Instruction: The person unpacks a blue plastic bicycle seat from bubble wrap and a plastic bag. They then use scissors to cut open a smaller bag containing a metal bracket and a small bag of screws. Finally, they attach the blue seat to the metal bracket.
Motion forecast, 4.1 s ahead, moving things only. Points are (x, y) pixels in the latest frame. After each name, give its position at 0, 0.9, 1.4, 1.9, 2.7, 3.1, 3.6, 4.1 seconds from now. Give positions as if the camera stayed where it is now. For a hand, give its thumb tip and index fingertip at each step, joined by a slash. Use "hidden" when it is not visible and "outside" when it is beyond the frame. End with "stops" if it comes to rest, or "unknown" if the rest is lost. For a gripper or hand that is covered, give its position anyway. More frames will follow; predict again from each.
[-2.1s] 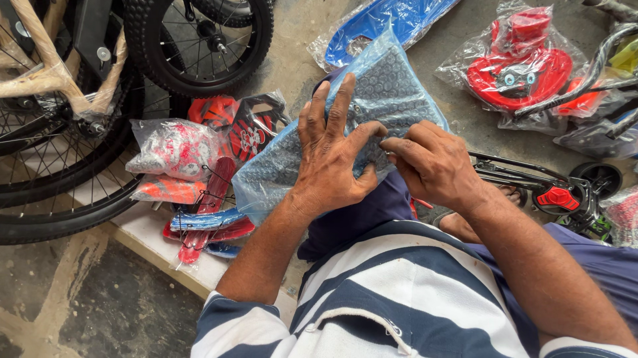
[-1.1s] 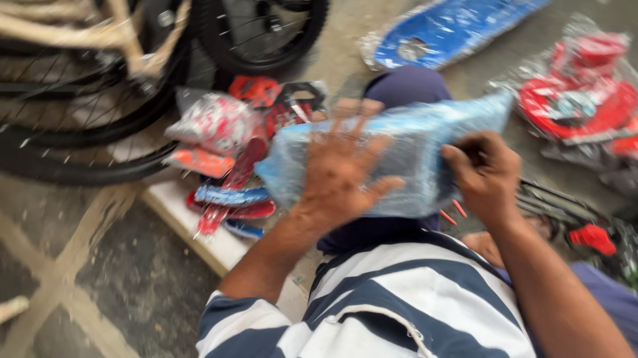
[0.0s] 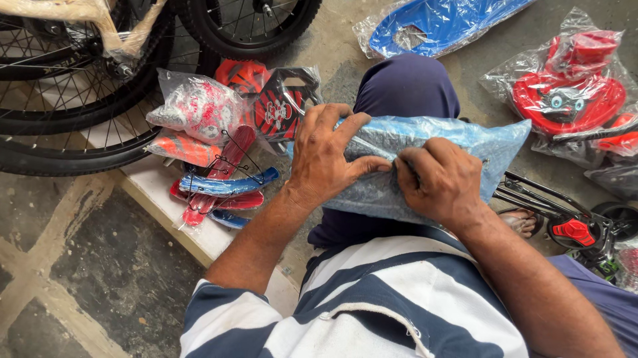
left hand: (389, 169)/(365, 118) (375, 167)/(391, 160) (378, 183)/(385, 171) (382, 181)/(382, 174) (373, 183)/(374, 179) stops
right hand: (398, 161)/(406, 158) (395, 174)/(405, 155) (402, 176)/(408, 156) (403, 180)/(400, 163) (401, 181)/(397, 165) (401, 181)/(399, 162) (402, 178)/(397, 163) (395, 180)/(403, 165)

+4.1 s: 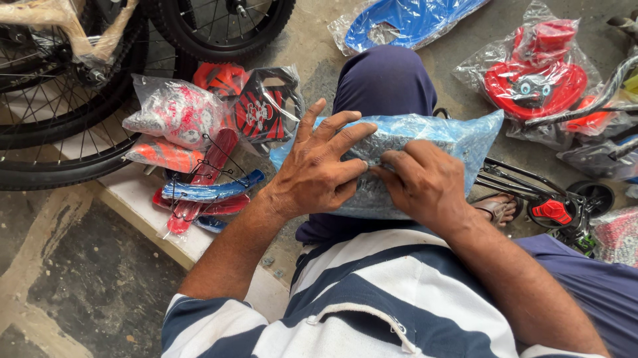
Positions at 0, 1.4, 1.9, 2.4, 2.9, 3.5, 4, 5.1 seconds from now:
seat pad in bubble wrap and blue plastic bag: (387, 163) (387, 162) (386, 162) (387, 162) (386, 163) (386, 164) (386, 165) (401, 122)
left hand: (357, 177)/(357, 174) (357, 178)/(356, 176) (360, 179)/(359, 175) (361, 179)/(359, 176) (361, 179)/(357, 177) (359, 178)/(356, 177) (360, 179)/(357, 178) (384, 168)/(379, 153)
right hand: (377, 173)/(384, 157) (377, 175)/(378, 153) (374, 178)/(387, 153) (374, 177)/(390, 156) (373, 175)/(389, 160) (379, 174)/(390, 163) (389, 181)/(391, 164) (393, 169)/(390, 154)

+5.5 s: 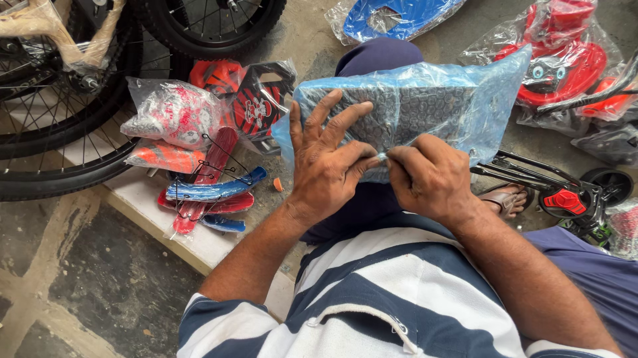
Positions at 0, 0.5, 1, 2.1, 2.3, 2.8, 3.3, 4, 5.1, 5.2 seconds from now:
seat pad in bubble wrap and blue plastic bag: (401, 116) (404, 107) (396, 113) (400, 115) (402, 114) (406, 107) (397, 115) (406, 105) (388, 109) (388, 108)
left hand: (382, 161)/(373, 160) (376, 140)/(368, 142) (379, 156)/(377, 153) (375, 159)/(375, 150) (376, 155)/(371, 151) (372, 136)/(368, 135) (375, 164)/(366, 152) (375, 146)/(369, 145) (371, 149)/(373, 138) (372, 152)/(373, 142)
right hand: (391, 159)/(393, 153) (390, 136)/(399, 138) (394, 156)/(394, 141) (385, 157)/(386, 147) (388, 152)/(391, 147) (388, 131)/(397, 133) (384, 153)/(387, 146) (388, 127)/(396, 129) (384, 152)/(390, 140) (385, 151)/(391, 139)

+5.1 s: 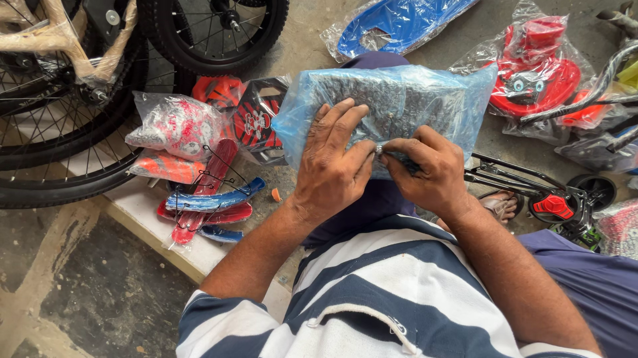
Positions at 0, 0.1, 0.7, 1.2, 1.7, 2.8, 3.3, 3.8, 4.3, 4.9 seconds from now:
seat pad in bubble wrap and blue plastic bag: (386, 117) (386, 117) (383, 117) (390, 121) (393, 124) (396, 127) (397, 131) (403, 136) (415, 147) (444, 139)
left hand: (370, 156)/(373, 145) (372, 158)/(372, 149) (370, 177)/(380, 165) (365, 183)/(364, 180) (363, 185)/(366, 181) (365, 186)/(364, 185) (363, 187)/(359, 191) (368, 192)/(366, 190) (351, 125)/(319, 76) (347, 121)/(324, 77)
right hand: (382, 158)/(388, 146) (383, 157)/(389, 145) (390, 158)/(395, 147) (384, 166)/(390, 152) (388, 167)/(384, 152) (386, 167)/(387, 151) (417, 161)/(412, 150) (390, 171)/(387, 161) (393, 179)/(404, 160) (546, 142)/(515, 138)

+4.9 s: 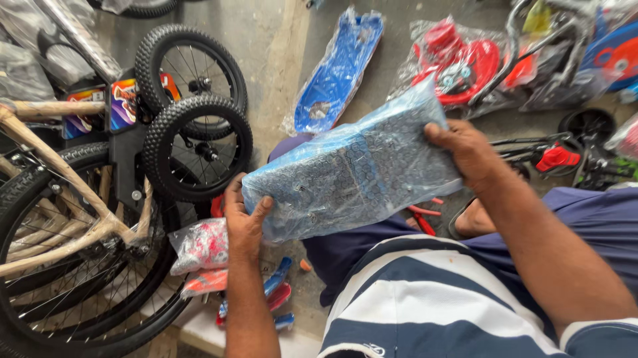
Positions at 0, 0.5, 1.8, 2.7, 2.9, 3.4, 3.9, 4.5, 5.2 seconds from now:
seat pad in bubble wrap and blue plastic bag: (354, 169) (458, 106) (344, 91) (379, 124) (375, 123) (417, 132) (418, 139) stops
black metal carrier bracket: (508, 152) (508, 152) (462, 187) (438, 170) (464, 151) (447, 171) (440, 170) stops
left hand: (272, 197)/(247, 174) (413, 120)/(416, 53) (328, 101)/(328, 84) (366, 124)/(355, 111) (356, 120)/(335, 108) (391, 141)/(383, 116) (394, 149)/(390, 120) (392, 150)/(388, 117) (388, 153)/(387, 118)
right hand: (429, 130)/(415, 135) (478, 89)/(467, 63) (431, 193)/(442, 188) (458, 157)/(467, 173) (508, 142)/(501, 173) (486, 147)/(480, 175) (469, 150)/(468, 175) (464, 155)/(465, 179) (462, 156)/(464, 180)

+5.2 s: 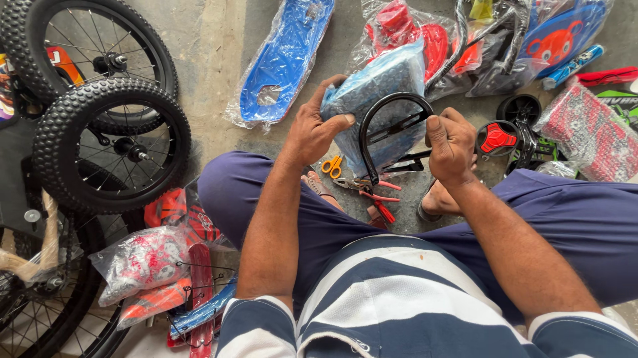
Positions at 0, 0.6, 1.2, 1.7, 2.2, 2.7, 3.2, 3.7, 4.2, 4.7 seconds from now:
seat pad in bubble wrap and blue plastic bag: (377, 101) (371, 107) (388, 87) (390, 86) (400, 84) (390, 88) (393, 92) (351, 58) (301, 66) (321, 78)
black metal carrier bracket: (401, 136) (389, 141) (395, 129) (401, 129) (406, 130) (402, 130) (404, 134) (389, 154) (396, 148) (406, 148)
left hand: (351, 121)/(346, 81) (354, 114)/(345, 83) (352, 106)/(339, 72) (359, 109)/(354, 86) (363, 109)/(364, 95) (366, 107)/(363, 92) (365, 116)/(364, 100) (297, 74)/(296, 62) (255, 102)/(268, 99) (292, 90)/(273, 97)
right hand: (429, 118)/(431, 142) (408, 123)/(422, 137) (418, 120)/(433, 129) (421, 121)/(437, 120) (419, 126)/(446, 132) (411, 132)/(435, 128) (425, 123)/(443, 139) (401, 147)/(420, 149) (366, 157)/(381, 157) (370, 142)/(380, 141)

